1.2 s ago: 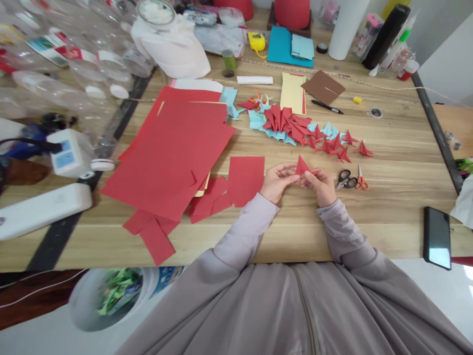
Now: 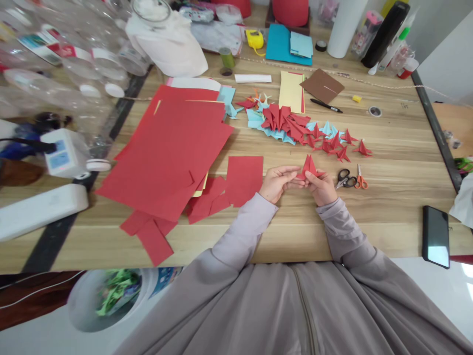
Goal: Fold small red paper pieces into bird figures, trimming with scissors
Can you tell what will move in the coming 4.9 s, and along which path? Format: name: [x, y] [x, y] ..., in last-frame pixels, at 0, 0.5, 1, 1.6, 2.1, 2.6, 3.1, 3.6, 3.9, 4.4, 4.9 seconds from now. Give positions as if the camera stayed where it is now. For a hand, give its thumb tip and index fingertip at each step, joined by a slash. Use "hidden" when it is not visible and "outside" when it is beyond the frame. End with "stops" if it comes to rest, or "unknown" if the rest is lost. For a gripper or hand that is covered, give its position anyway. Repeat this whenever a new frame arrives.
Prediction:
red folded paper bird: [309, 168] [307, 168] [299, 165] [301, 170] [299, 175] [300, 174] [298, 177] [294, 181] [292, 183] [297, 176] [302, 172]
left hand: [300, 174]/[301, 170] [300, 173]/[298, 163] [296, 172]/[295, 168] [300, 176]/[297, 170] [302, 178]/[292, 172] [299, 173]/[295, 166] [300, 178]/[298, 169] [295, 170]/[294, 165] [295, 170]/[290, 166] [297, 171]/[292, 165] [299, 173]/[293, 161]
right hand: [306, 172]/[308, 177] [305, 171]/[305, 175] [307, 172]/[307, 168] [302, 174]/[309, 172] [300, 177]/[306, 172] [303, 175]/[305, 170] [298, 179]/[300, 171] [295, 182]/[297, 174] [293, 186]/[295, 177] [298, 179]/[303, 171] [303, 172]/[302, 173]

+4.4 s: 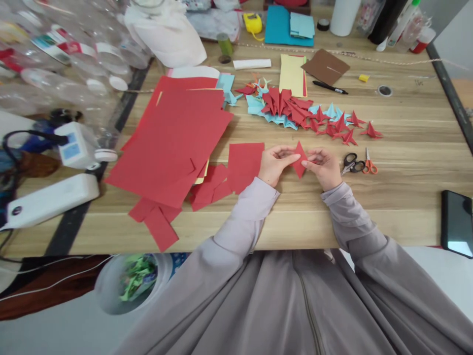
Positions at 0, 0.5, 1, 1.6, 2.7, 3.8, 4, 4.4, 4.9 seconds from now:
red folded paper bird: [299, 160] [305, 156] [306, 156] [306, 153] [300, 149] [292, 142] [290, 139] stops
black-handled scissors: [351, 165] [351, 165] [351, 165] [351, 165] [351, 165] [330, 174] [332, 171] [323, 153] [310, 174]
left hand: [300, 154]/[294, 150] [302, 156]/[295, 145] [303, 155]/[296, 143] [306, 158]/[293, 141] [301, 153]/[292, 145] [293, 146]/[280, 133] [292, 145]/[284, 142] [294, 146]/[290, 143] [292, 143]/[288, 142]
right hand: [300, 162]/[306, 155] [305, 155]/[305, 157] [308, 152]/[308, 156] [308, 154]/[313, 159] [300, 160]/[304, 164] [336, 182]/[333, 170] [334, 180]/[331, 166] [323, 163]/[318, 153] [310, 179]/[305, 177]

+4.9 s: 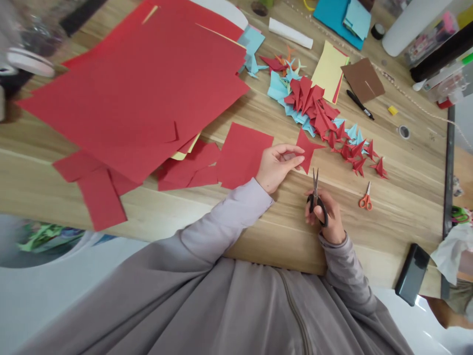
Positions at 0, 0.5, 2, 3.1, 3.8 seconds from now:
right hand: [315, 207]/[306, 196] [308, 202]/[303, 196] [307, 199]/[301, 194] stops

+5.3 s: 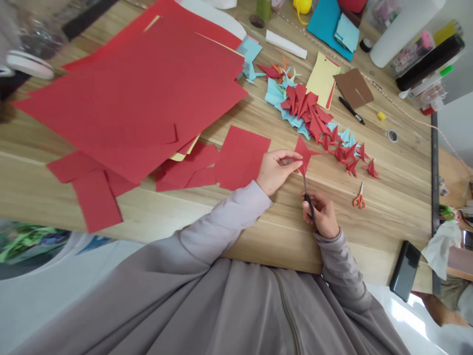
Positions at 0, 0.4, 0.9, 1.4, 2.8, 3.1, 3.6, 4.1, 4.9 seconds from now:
red folded paper bird: [304, 154] [305, 155] [304, 155] [304, 155] [302, 155] [300, 151] [301, 153] [306, 164] [315, 179]
black-handled scissors: [307, 197] [307, 197] [306, 197] [308, 197] [306, 197] [308, 199] [347, 186] [349, 189] [353, 194]
left hand: [305, 163]/[302, 158] [306, 164]/[302, 159] [306, 163]/[302, 159] [307, 165]/[302, 160] [305, 164]/[301, 159] [303, 161]/[298, 155] [303, 163]/[297, 157] [304, 168]/[301, 164] [304, 186]/[305, 176]
right hand: [301, 202]/[300, 198] [301, 202]/[299, 198] [301, 202]/[299, 198] [302, 202]/[298, 198] [296, 205]/[298, 199] [299, 205]/[301, 196] [345, 189]/[350, 187] [345, 193]/[343, 190] [327, 178]/[328, 180]

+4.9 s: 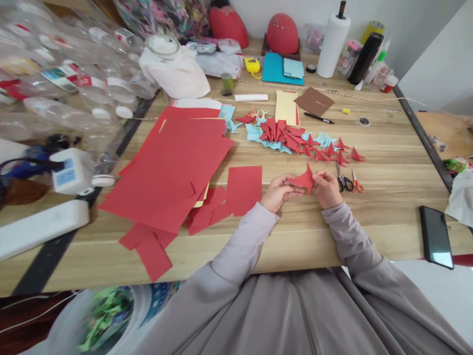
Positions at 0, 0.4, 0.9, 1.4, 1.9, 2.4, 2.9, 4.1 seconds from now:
right hand: [312, 175]/[317, 176] [306, 178]/[309, 178] [304, 182]/[310, 169] [307, 180]/[314, 165] [307, 180]/[313, 167] [305, 182]/[310, 168] [302, 186]/[304, 172] [300, 187]/[301, 175]

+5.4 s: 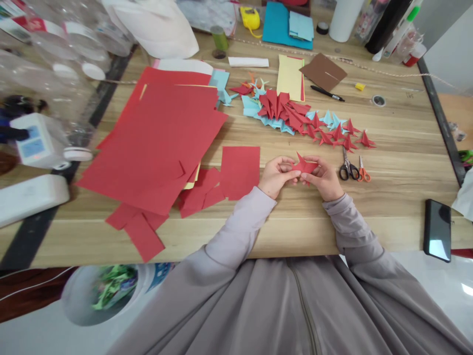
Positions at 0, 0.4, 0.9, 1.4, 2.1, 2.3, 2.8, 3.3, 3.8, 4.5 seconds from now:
left hand: [305, 172]/[294, 164] [304, 170]/[297, 163] [303, 168]/[293, 160] [305, 172]/[296, 163] [302, 171]/[298, 161] [301, 171]/[298, 161] [303, 171]/[300, 159] [304, 170]/[298, 158] [299, 166]/[296, 156] [298, 163]/[294, 157]
right hand: [301, 175]/[303, 159] [301, 175]/[304, 156] [300, 172]/[301, 173] [301, 174]/[303, 176] stops

